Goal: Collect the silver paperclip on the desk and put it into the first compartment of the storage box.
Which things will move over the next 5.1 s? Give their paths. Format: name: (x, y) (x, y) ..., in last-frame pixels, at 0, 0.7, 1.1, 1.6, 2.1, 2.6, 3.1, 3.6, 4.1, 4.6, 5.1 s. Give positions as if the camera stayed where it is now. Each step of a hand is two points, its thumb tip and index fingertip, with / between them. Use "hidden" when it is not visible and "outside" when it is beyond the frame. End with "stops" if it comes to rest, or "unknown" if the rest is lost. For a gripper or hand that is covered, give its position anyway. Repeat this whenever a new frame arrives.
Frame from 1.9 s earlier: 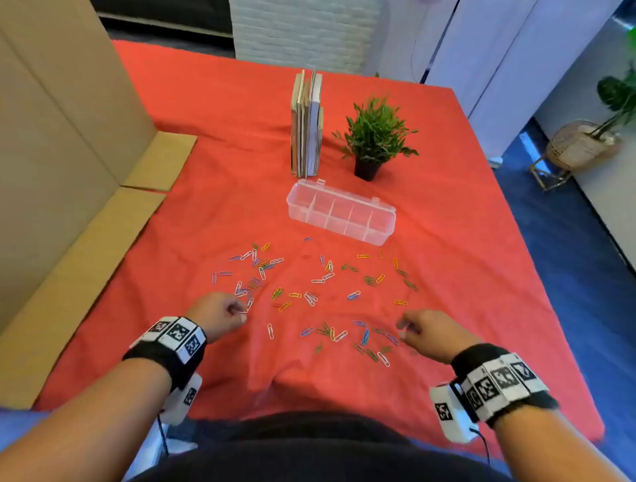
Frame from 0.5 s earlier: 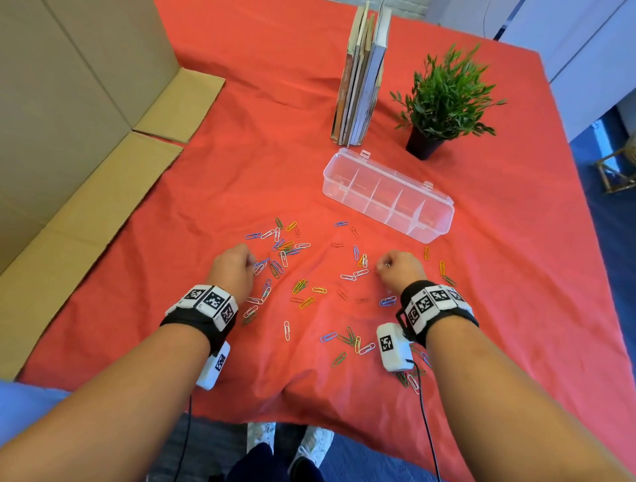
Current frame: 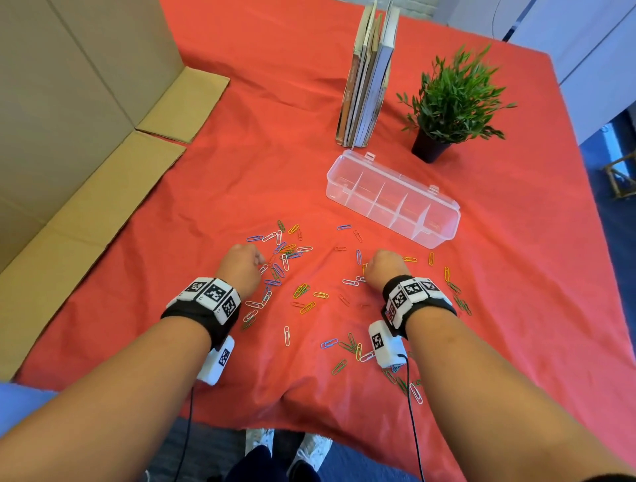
bunch of silver paperclips: hidden hidden hidden (370, 267) hidden hidden hidden hidden hidden (301, 240) hidden
left hand: (247, 264)/(259, 263) (258, 278)/(259, 274) (259, 279)/(259, 277) (255, 261)/(265, 257) (264, 237)/(265, 251) (272, 237)/(269, 231) (248, 242)/(253, 240) (216, 255)/(228, 262) (257, 303)/(261, 296) (239, 274)/(252, 276) (247, 286)/(253, 290)
right hand: (373, 265)/(375, 264) (376, 259)/(371, 266) (370, 278)/(372, 275) (367, 264)/(369, 264) (352, 267)/(352, 270) (342, 279)/(345, 275) (313, 242)/(312, 239) (310, 251)/(315, 243) (309, 251)/(313, 246) (299, 234)/(293, 222) (281, 234)/(287, 234)

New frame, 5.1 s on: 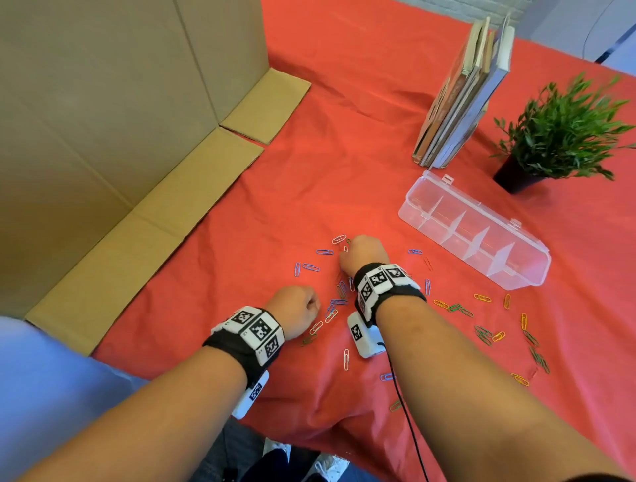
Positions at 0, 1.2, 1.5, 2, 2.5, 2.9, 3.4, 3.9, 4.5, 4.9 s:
bunch of silver paperclips: hidden hidden (373, 331) (378, 327) (384, 322) (390, 318) (394, 325) (395, 309) (463, 282) (511, 260)
small bunch of silver paperclips: hidden hidden hidden hidden hidden (323, 310) (320, 312) (365, 270) (414, 226) (444, 199)
left hand: (313, 300)/(316, 305) (306, 311)/(313, 312) (321, 320)/(315, 317) (295, 313)/(277, 314) (304, 312)/(299, 313) (319, 300)/(321, 309) (332, 279)/(334, 297) (314, 322)/(309, 321) (401, 230)/(400, 235) (444, 198)/(443, 202)
right hand: (350, 251)/(355, 251) (357, 282)/(362, 283) (363, 325)/(361, 326) (345, 348)/(360, 345) (358, 342)/(355, 354) (398, 309)/(395, 321) (397, 311)/(389, 320) (409, 301)/(394, 303) (479, 275)/(475, 270) (530, 264)/(526, 246)

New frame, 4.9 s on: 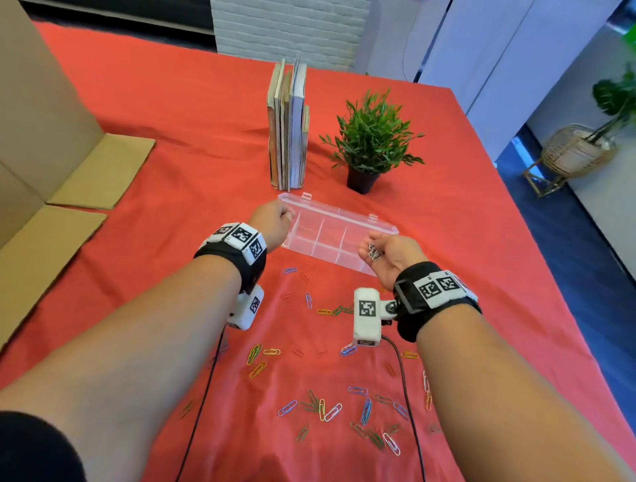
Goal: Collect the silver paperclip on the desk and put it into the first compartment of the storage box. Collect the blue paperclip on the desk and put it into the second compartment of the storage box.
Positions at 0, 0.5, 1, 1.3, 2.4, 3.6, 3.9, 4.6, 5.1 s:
bunch of silver paperclips: (374, 250) (354, 249) (279, 245) stops
small bunch of silver paperclips: hidden hidden hidden hidden (427, 381) (394, 425) (395, 422) (397, 415) (404, 395)
left hand: (287, 214)/(291, 218) (285, 213)/(297, 217) (251, 230)/(258, 220) (209, 255)/(217, 248) (287, 334)/(293, 330) (334, 368)/(343, 364) (348, 337)/(347, 344) (346, 354)/(342, 345) (342, 340)/(327, 334)
right hand: (377, 250)/(367, 236) (354, 242)/(345, 232) (281, 223)/(264, 220) (303, 225)/(292, 210) (442, 363)/(433, 365) (389, 438)/(389, 431) (392, 444)/(385, 422) (406, 405)/(412, 412) (402, 370)/(390, 370)

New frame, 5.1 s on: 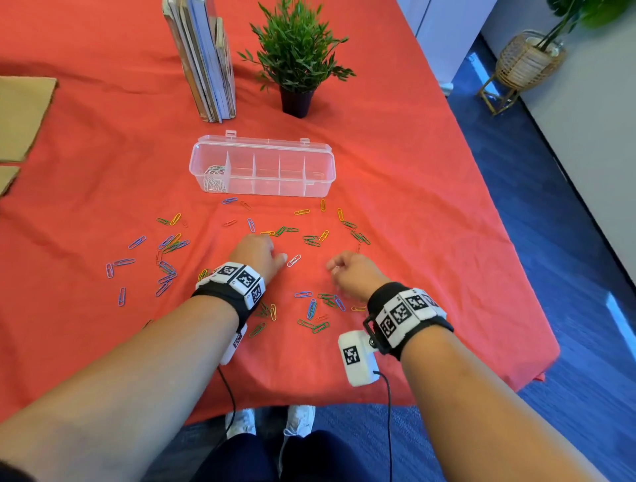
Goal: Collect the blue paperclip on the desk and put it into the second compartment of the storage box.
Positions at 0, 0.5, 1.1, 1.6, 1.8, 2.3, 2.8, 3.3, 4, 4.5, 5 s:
small bunch of silver paperclips: (342, 291) (346, 272) (279, 210) (238, 153) (203, 159) hidden hidden hidden hidden hidden hidden
left hand: (284, 255)/(271, 252) (281, 259)/(281, 255) (206, 140)/(206, 144) (174, 151)/(187, 145) (139, 185)/(148, 177) (131, 244)/(133, 224) (133, 255)/(134, 239) (114, 257)/(129, 247) (138, 269)/(130, 261) (118, 260)/(125, 259) (104, 252)/(111, 260)
right hand: (337, 270)/(327, 271) (339, 257)/(335, 257) (286, 205)/(271, 199) (240, 158)/(220, 151) (221, 153)/(211, 128) (230, 217)/(224, 207) (186, 240)/(178, 231) (193, 230)/(191, 233) (190, 250)/(188, 245) (182, 243)/(183, 241) (194, 255)/(187, 255)

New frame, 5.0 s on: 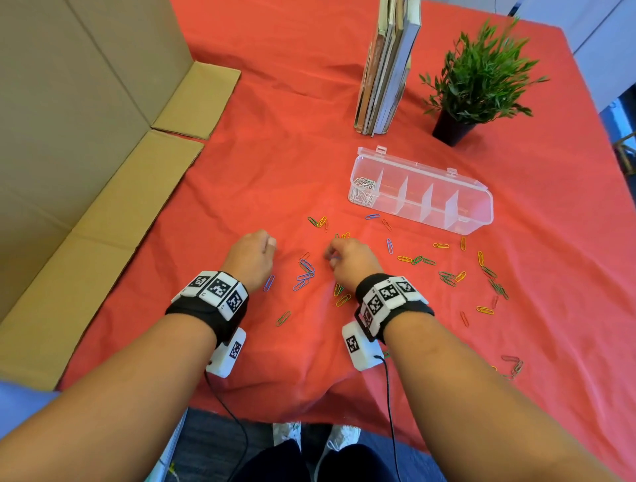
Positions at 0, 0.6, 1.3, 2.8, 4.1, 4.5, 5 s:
bunch of blue paperclips: hidden hidden hidden (306, 256) (319, 252) (298, 251) (301, 254)
bunch of blue paperclips: (304, 274) (304, 274) (302, 276) (403, 231) hidden hidden hidden
left hand: (268, 240)/(268, 248) (274, 281)/(273, 277) (270, 262)/(267, 261) (305, 260)/(304, 261) (316, 246)/(323, 249) (310, 252)/(311, 256) (313, 253)/(317, 257)
right hand: (338, 262)/(329, 259) (348, 275)/(345, 269) (309, 264)/(312, 258) (396, 219)/(392, 215) (386, 233)/(393, 237) (382, 235)/(387, 227) (378, 242)/(383, 231)

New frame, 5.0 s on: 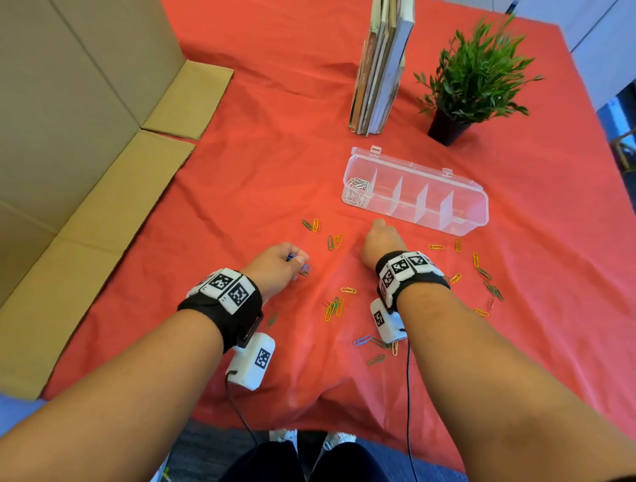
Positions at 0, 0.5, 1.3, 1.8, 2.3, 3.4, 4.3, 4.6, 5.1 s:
bunch of blue paperclips: (292, 257) (354, 274) hidden hidden hidden (384, 303) (394, 302) (398, 302) (402, 318)
bunch of blue paperclips: hidden (433, 280) (398, 286) (431, 307) (468, 331) (462, 337) hidden hidden (501, 359)
left hand: (305, 256)/(309, 261) (354, 267)/(360, 270) (384, 301)/(371, 311) (372, 336)/(362, 334) (369, 335)/(361, 334) (396, 284)/(407, 293) (402, 286)/(394, 288) (395, 296)/(406, 304) (422, 295)/(425, 312)
right hand: (372, 244)/(377, 233) (429, 263)/(426, 260) (399, 284)/(404, 287) (406, 286)/(407, 295) (464, 308)/(464, 307) (452, 319)/(451, 318) (465, 328)/(462, 335) (430, 343)/(435, 343) (486, 342)/(487, 329)

